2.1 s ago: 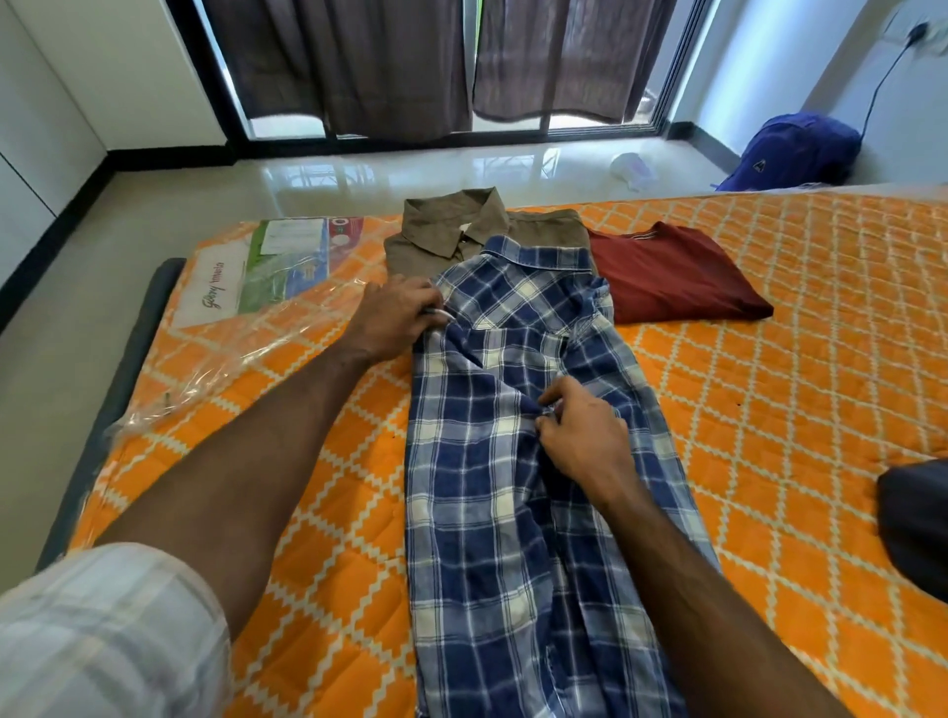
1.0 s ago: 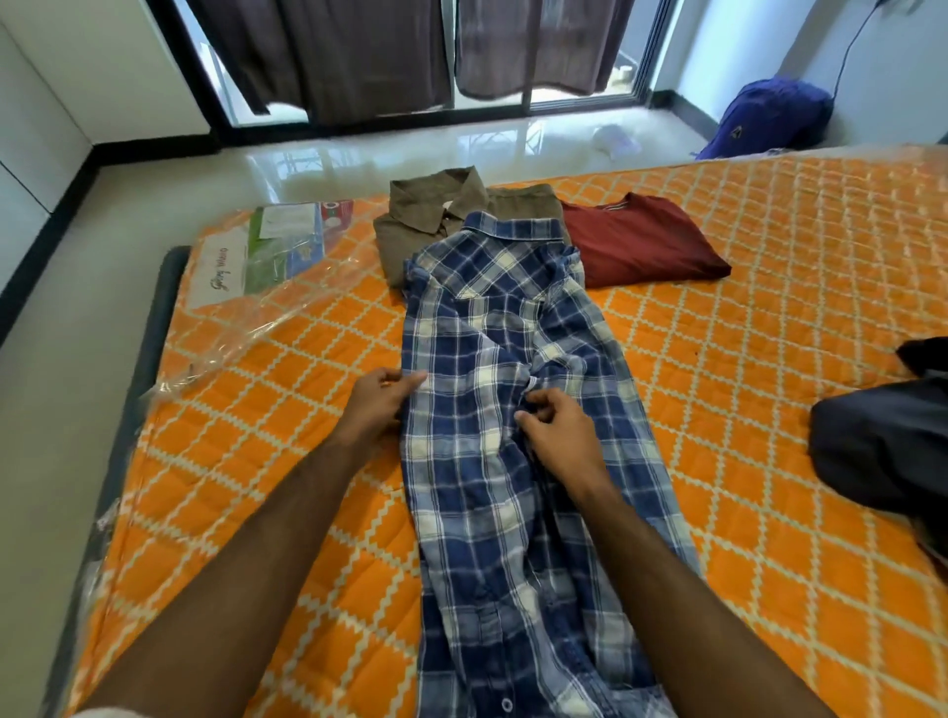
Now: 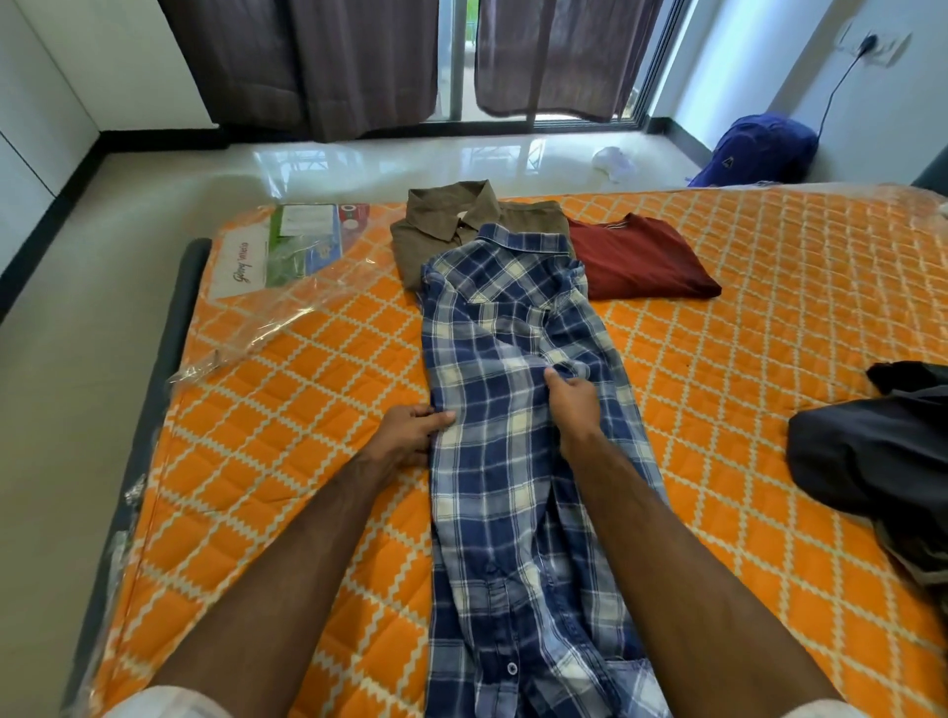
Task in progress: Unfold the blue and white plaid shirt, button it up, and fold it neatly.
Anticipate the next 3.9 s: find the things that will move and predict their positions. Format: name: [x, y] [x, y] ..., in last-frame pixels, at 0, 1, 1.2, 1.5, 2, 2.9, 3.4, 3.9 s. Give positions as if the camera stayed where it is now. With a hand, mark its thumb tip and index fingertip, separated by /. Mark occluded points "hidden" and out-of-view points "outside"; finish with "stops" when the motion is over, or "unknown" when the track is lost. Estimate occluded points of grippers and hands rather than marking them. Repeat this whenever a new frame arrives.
blue and white plaid shirt: [518, 444] [570, 525] [582, 544] [584, 539] [576, 512] [616, 598] [563, 496] [564, 492]
left hand: [456, 417]/[452, 426] outside outside outside outside/[551, 672] [538, 690]/[522, 677] [496, 495]/[510, 459] [514, 664]/[540, 584]
right hand: [549, 371]/[546, 392] outside/[604, 678] outside outside/[652, 700] outside/[632, 660] [750, 677]/[701, 647] [634, 492]/[620, 450] [623, 658]/[597, 583]

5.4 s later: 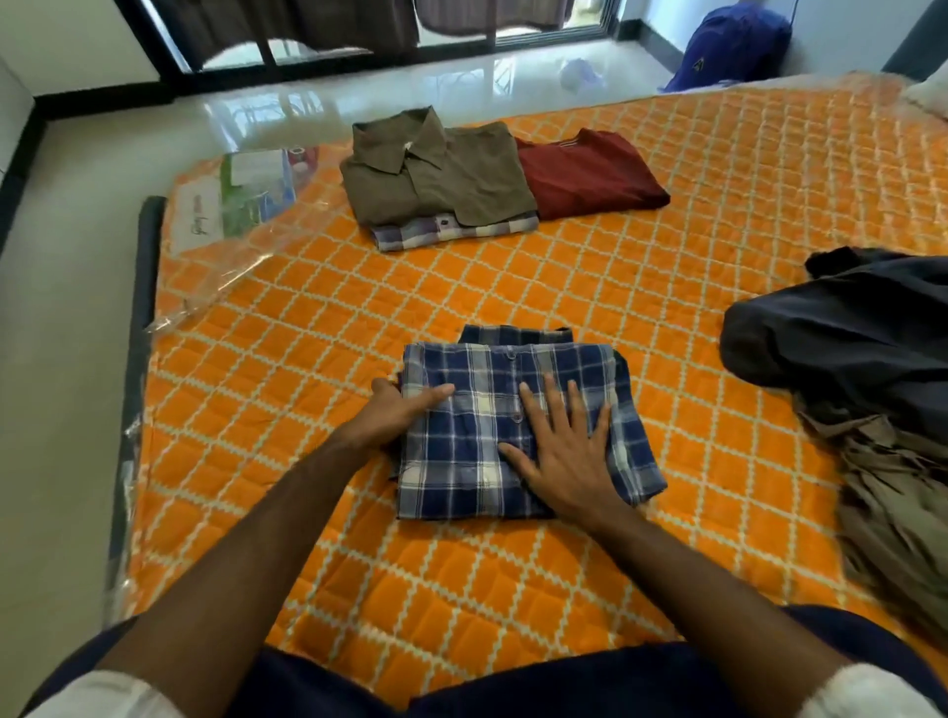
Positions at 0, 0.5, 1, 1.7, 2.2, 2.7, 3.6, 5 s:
blue and white plaid shirt: [518, 426] [508, 417] [548, 496] [519, 486] [513, 482] [526, 487] [533, 485] [423, 153]
left hand: [450, 386]/[403, 392] [544, 319]/[523, 282] [534, 451]/[527, 436] [422, 421]/[418, 408] [450, 404]/[448, 377] [468, 409]/[472, 396] [458, 438]/[422, 446] [412, 171]/[396, 143]
right hand: [503, 444]/[525, 386] [547, 332]/[501, 331] [690, 427]/[623, 459] [497, 384]/[483, 366] [486, 395]/[478, 372] [514, 409]/[507, 390] [596, 422]/[623, 427] [440, 173]/[446, 143]

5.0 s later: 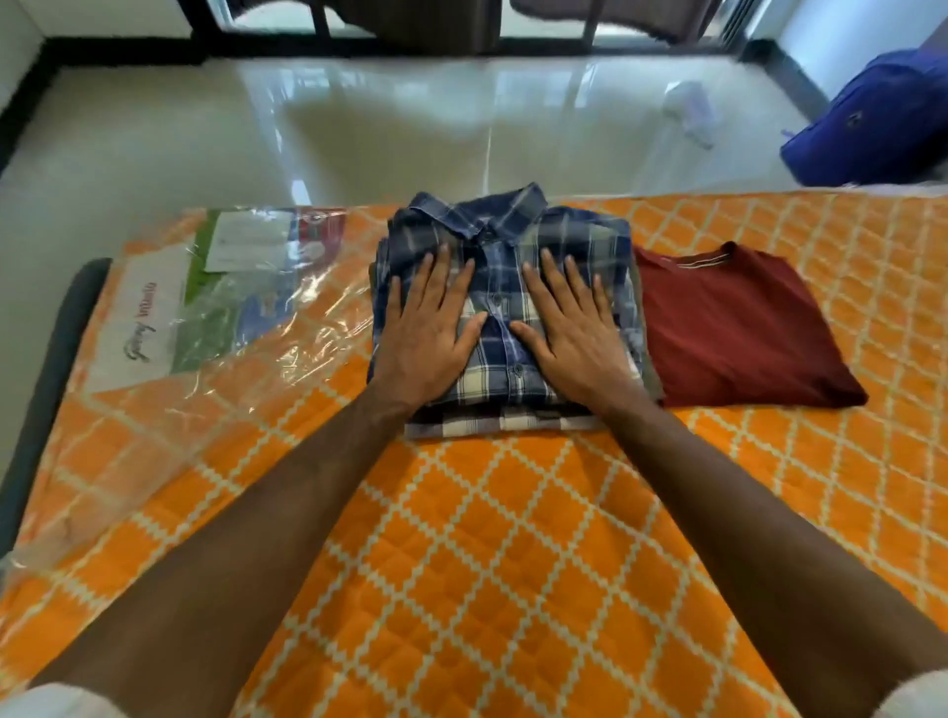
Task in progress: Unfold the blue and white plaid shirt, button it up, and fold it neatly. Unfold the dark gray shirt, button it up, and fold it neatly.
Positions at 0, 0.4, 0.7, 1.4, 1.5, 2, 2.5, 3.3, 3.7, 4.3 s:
blue and white plaid shirt: [501, 296] [499, 309] [497, 305] [472, 281] stops
left hand: [476, 313]/[458, 259] [474, 324]/[460, 276] [476, 326]/[463, 278] outside outside outside outside outside outside outside
right hand: [520, 321]/[538, 267] [513, 330]/[531, 282] [517, 336]/[534, 289] outside outside outside outside outside outside outside

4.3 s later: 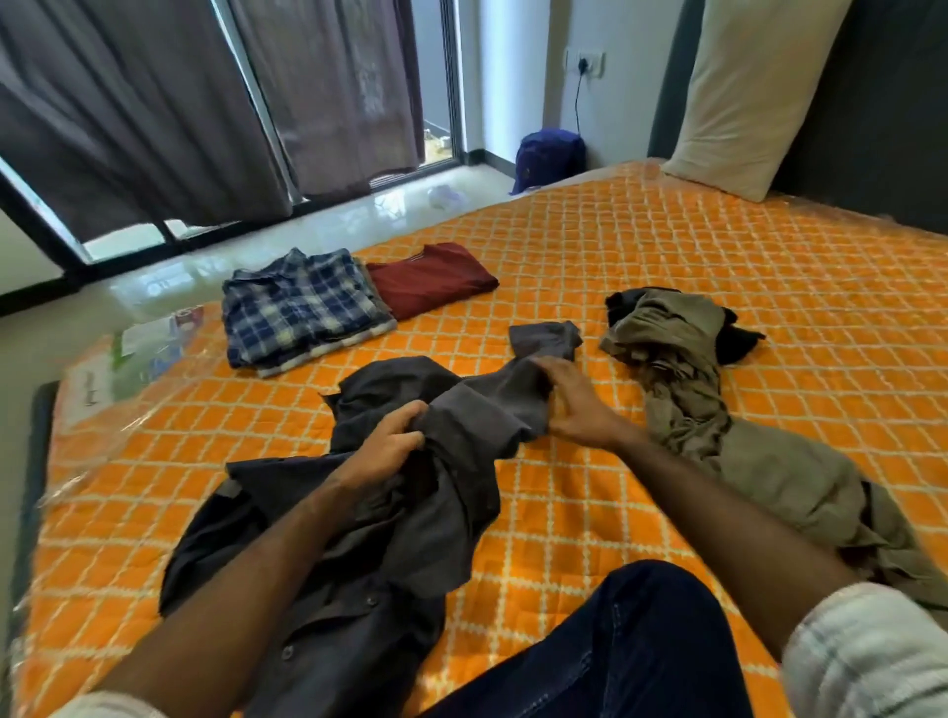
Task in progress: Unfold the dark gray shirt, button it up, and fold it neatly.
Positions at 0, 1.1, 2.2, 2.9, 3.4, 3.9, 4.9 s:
dark gray shirt: [385, 511] [360, 469] [351, 427] [295, 408] [378, 404] [368, 421] [378, 283]
left hand: [424, 444]/[435, 436] [344, 328]/[349, 310] [272, 251]/[248, 176] [110, 272]/[133, 162] [395, 277]/[366, 253] [214, 37]/[273, 74] outside
right hand: [531, 423]/[537, 376] [348, 397]/[358, 341] [386, 304]/[368, 298] [348, 346]/[357, 330] outside [304, 242]/[309, 147] outside

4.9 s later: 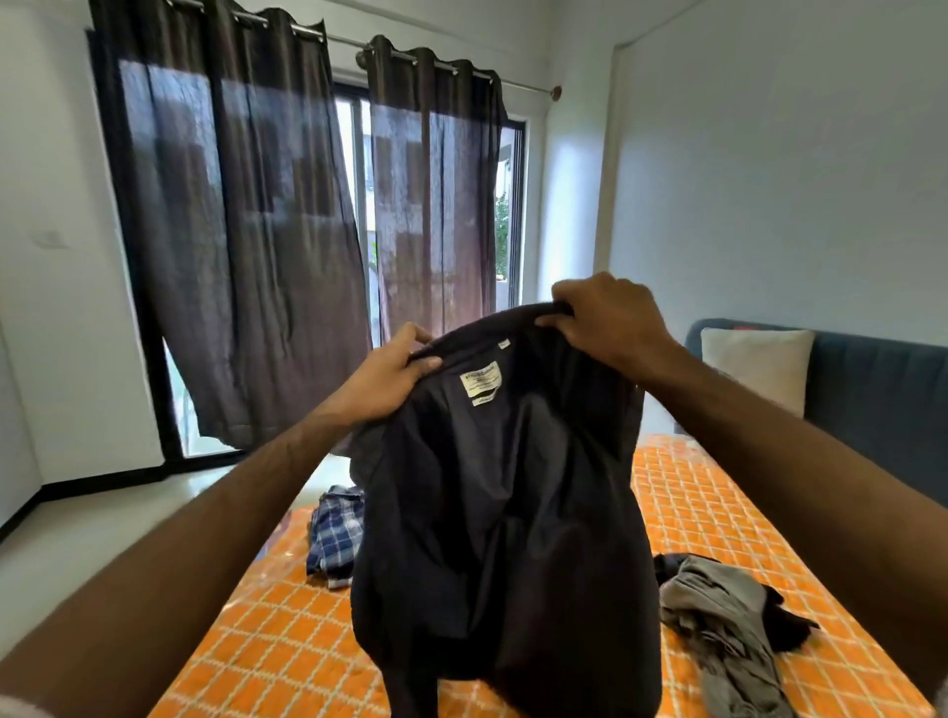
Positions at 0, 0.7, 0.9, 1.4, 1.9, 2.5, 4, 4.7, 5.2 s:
dark gray shirt: [504, 518] [506, 561] [503, 564] [520, 413] [491, 495] [466, 509] [502, 482] [532, 499] [503, 599]
left hand: [444, 359]/[439, 353] [425, 448]/[424, 448] [402, 433]/[413, 435] [395, 258]/[400, 254] [402, 329]/[425, 339] [432, 383]/[424, 361] [415, 384]/[430, 364] [333, 348]/[343, 341] [301, 410]/[319, 373]
right hand: [539, 307]/[565, 313] [577, 387]/[587, 416] [585, 401]/[582, 413] [606, 278]/[586, 287] [622, 384]/[591, 401] [545, 386]/[536, 393] [560, 260]/[563, 251] [669, 268]/[662, 284] [564, 379]/[558, 382]

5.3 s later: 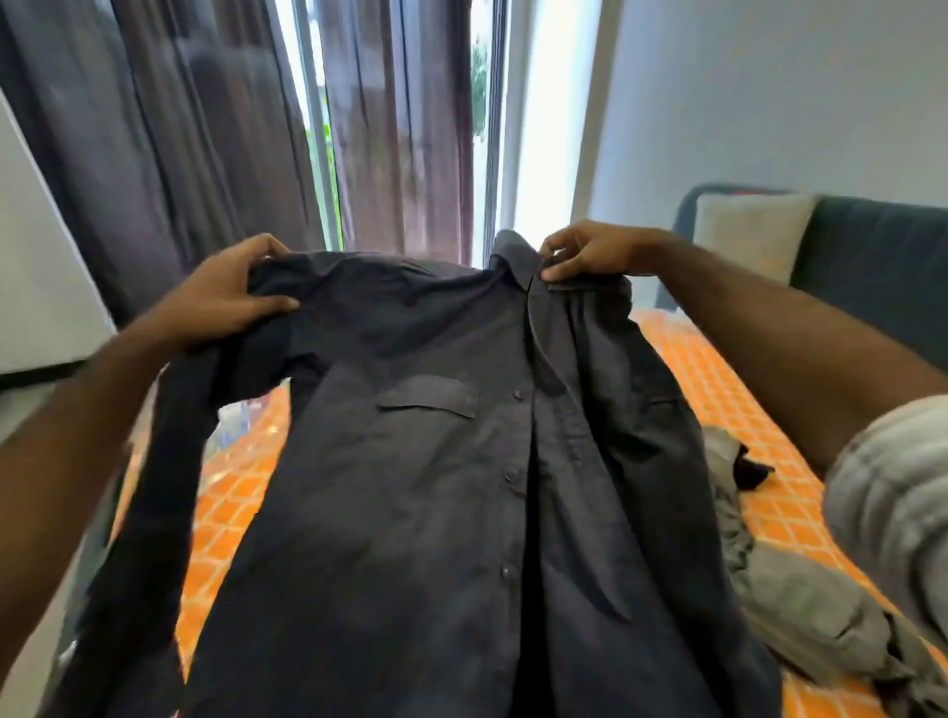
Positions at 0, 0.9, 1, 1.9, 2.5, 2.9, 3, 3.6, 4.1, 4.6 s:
dark gray shirt: [467, 489] [429, 512] [437, 516] [445, 520] [421, 548] [445, 556] [444, 553] [446, 560] [439, 555] [442, 549]
left hand: [291, 313]/[296, 277] [458, 529]/[501, 507] [467, 535]/[516, 512] [402, 645]/[426, 614] outside outside/[490, 709] outside/[434, 678] [257, 711]/[261, 696] [413, 648]/[432, 643] [455, 658]/[451, 645]
right hand: [547, 284]/[543, 279] [531, 510]/[565, 473] [546, 528]/[581, 494] [461, 674]/[471, 649] [616, 523]/[600, 517] [566, 552]/[549, 550] [546, 570]/[531, 570] [503, 634]/[486, 618] [464, 666]/[461, 663] [471, 648]/[479, 649]

